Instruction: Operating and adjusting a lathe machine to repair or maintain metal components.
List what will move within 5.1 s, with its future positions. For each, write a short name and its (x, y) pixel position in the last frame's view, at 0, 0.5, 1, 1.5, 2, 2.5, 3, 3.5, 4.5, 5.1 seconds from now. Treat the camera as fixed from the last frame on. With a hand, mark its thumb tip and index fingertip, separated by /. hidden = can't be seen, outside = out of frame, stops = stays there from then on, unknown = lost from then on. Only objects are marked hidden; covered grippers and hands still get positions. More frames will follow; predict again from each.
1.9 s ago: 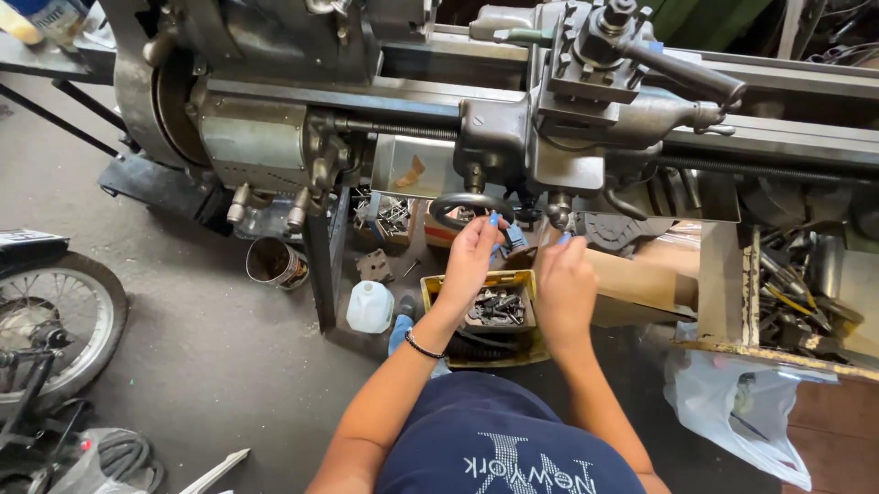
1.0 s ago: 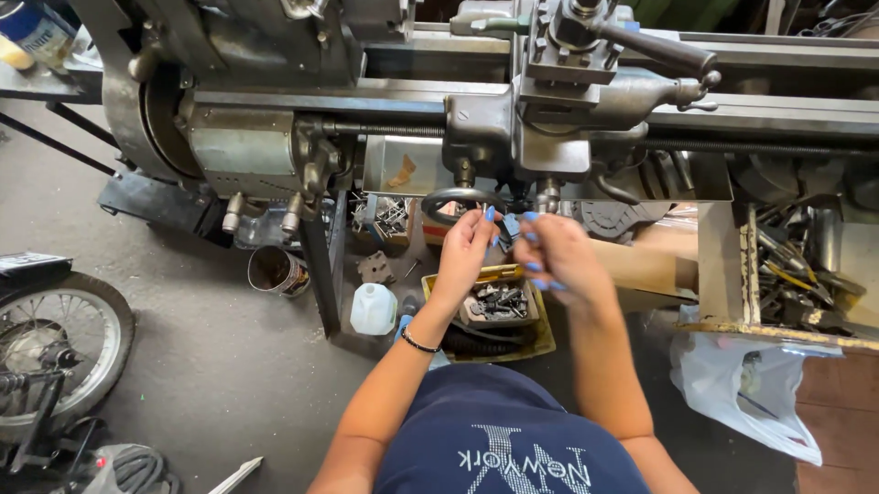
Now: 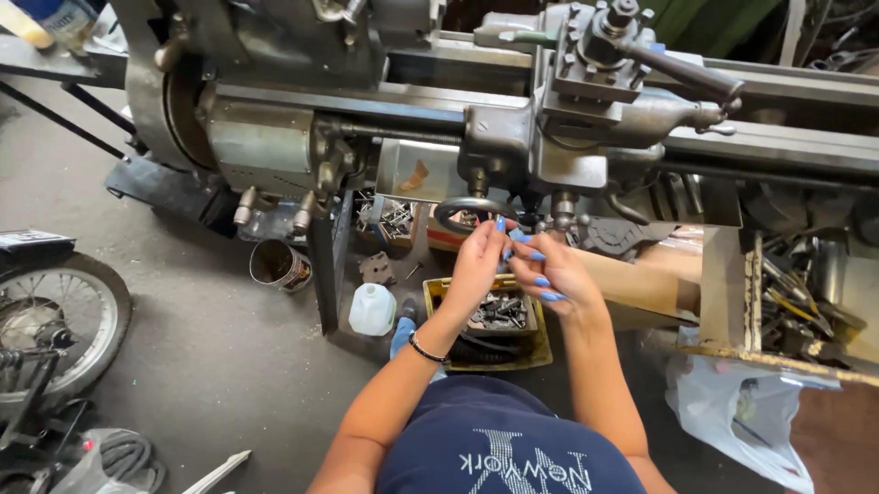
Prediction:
right hand: (526, 237)/(540, 257) (553, 231)/(570, 256) (535, 241)/(553, 261) (557, 243)/(576, 268) (570, 246)/(591, 272) (572, 242)/(591, 270) (565, 235)/(583, 263) (557, 228)/(566, 253) (536, 228)/(540, 252) (531, 231)/(537, 254)

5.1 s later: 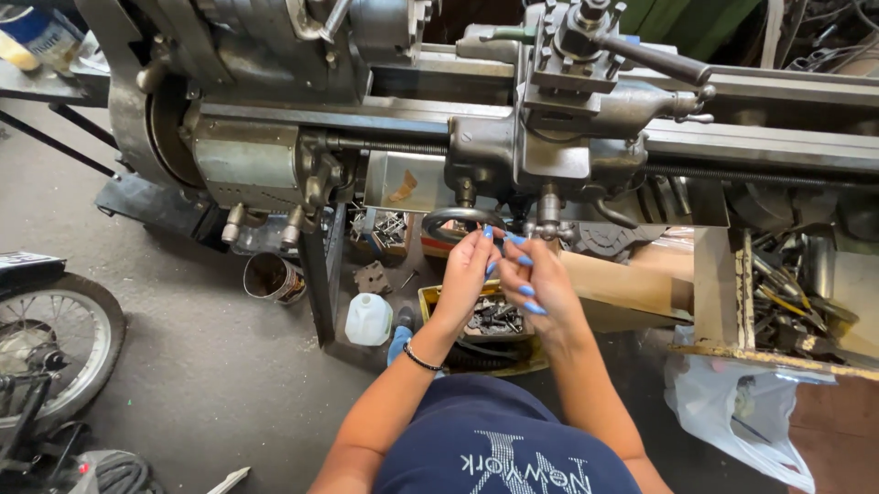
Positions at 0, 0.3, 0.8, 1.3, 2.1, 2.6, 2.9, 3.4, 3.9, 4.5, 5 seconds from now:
right hand: (518, 239)/(525, 263) (565, 248)/(570, 269) (539, 237)/(544, 262) (556, 253)/(558, 270) (563, 250)/(567, 273) (532, 240)/(540, 264) (558, 254)/(563, 276) (541, 238)/(550, 261) (516, 241)/(523, 264) (518, 243)/(522, 265) (539, 252)/(543, 273)

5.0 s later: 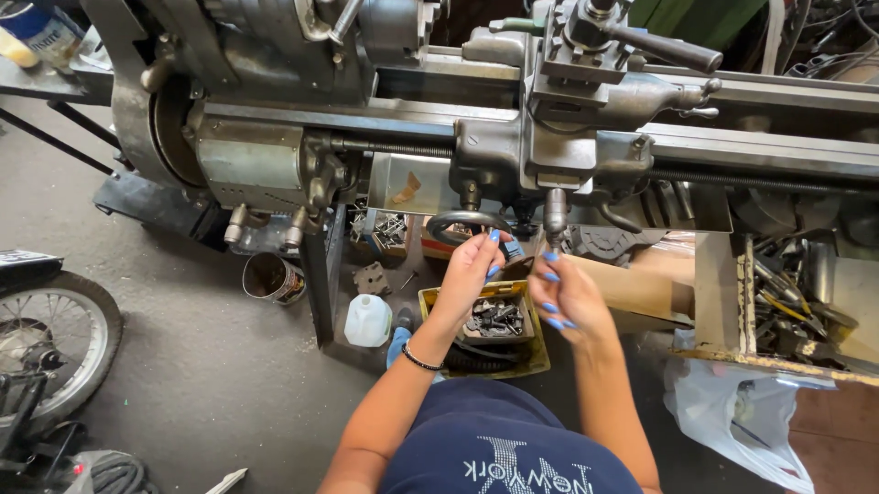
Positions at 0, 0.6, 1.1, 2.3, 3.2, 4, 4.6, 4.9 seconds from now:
right hand: (545, 255)/(548, 276) (554, 254)/(553, 273) (566, 247)/(566, 269) (540, 238)/(550, 264) (559, 253)/(569, 279) (520, 249)/(528, 271) (522, 247)/(534, 269) (560, 245)/(572, 269)

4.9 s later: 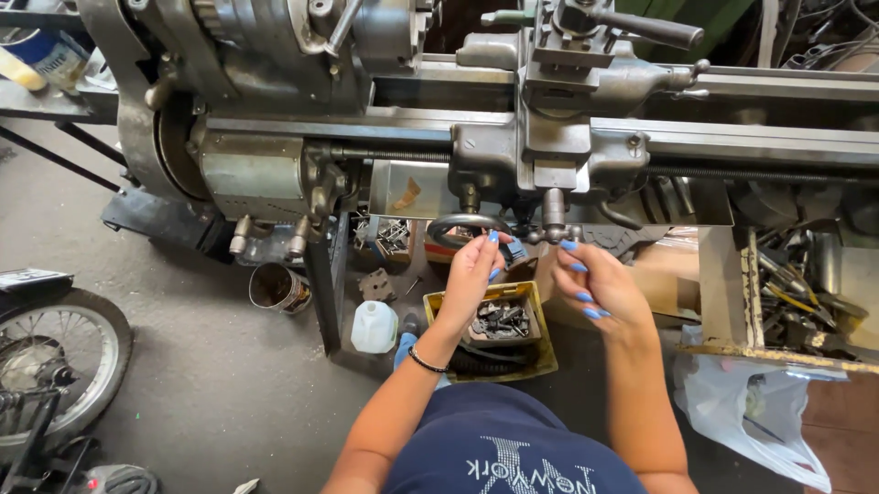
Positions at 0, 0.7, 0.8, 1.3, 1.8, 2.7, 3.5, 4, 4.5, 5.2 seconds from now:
right hand: (562, 245)/(575, 269) (562, 245)/(570, 270) (570, 252)/(578, 274) (541, 242)/(547, 266) (526, 248)/(522, 272) (565, 248)/(568, 272) (543, 259)/(552, 280) (560, 253)/(572, 278) stops

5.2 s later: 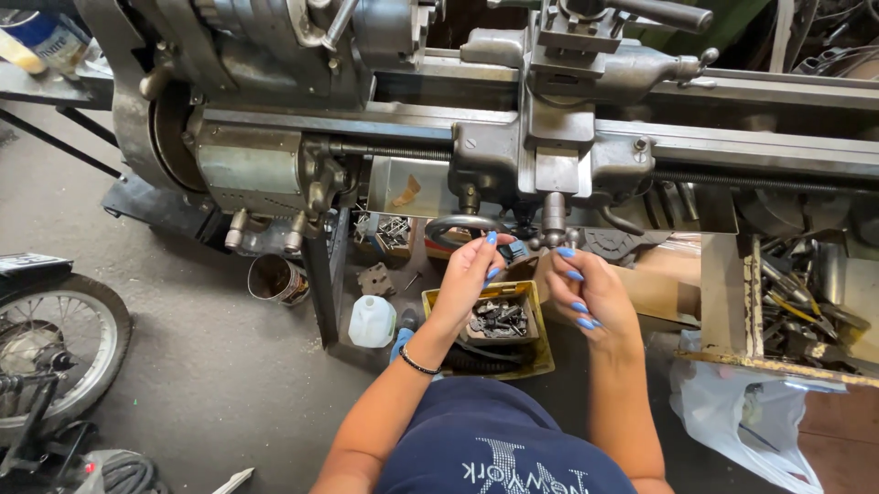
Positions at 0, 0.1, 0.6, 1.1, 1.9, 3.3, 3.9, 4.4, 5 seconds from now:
round metal carriage handwheel: (467, 231) (468, 230) (468, 231) (468, 230) (468, 232) (460, 227) (448, 227) stops
small steel ball crank handle: (554, 239) (554, 237) (554, 234) (556, 236) (553, 238) (545, 235) (529, 232) stops
left hand: (494, 236)/(514, 236) (494, 236)/(515, 236) (493, 236)/(513, 237) (495, 236)/(515, 237) (494, 236)/(508, 254) (492, 262)/(485, 272) (416, 236)/(425, 252) (451, 259)/(445, 261) (447, 259)/(439, 263)
right hand: (561, 249)/(573, 275) (566, 256)/(576, 279) (554, 248)/(564, 271) (522, 245)/(535, 267) (538, 244)/(546, 267) (561, 249)/(561, 272) (546, 247)/(553, 270) (539, 246)/(546, 269) (504, 252)/(517, 275)

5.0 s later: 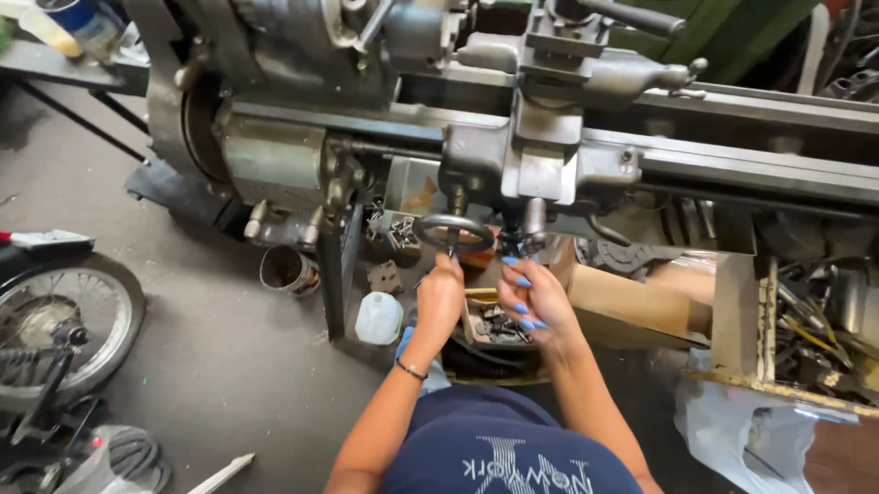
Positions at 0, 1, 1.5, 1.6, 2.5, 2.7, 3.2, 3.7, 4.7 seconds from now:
left hand: (455, 262)/(447, 265) (455, 262)/(448, 263) (498, 277)/(480, 261) (499, 280)/(481, 263) (466, 261)/(461, 268) (466, 261)/(460, 268) (465, 260)/(458, 266) (467, 261)/(458, 265) (469, 234)/(468, 206)
right hand: (513, 258)/(525, 282) (526, 247)/(534, 275) (494, 243)/(500, 271) (495, 243)/(502, 271) (495, 250)/(503, 277) (495, 253)/(503, 279) (527, 262)/(529, 287) (531, 261)/(524, 291) (457, 259)/(451, 258)

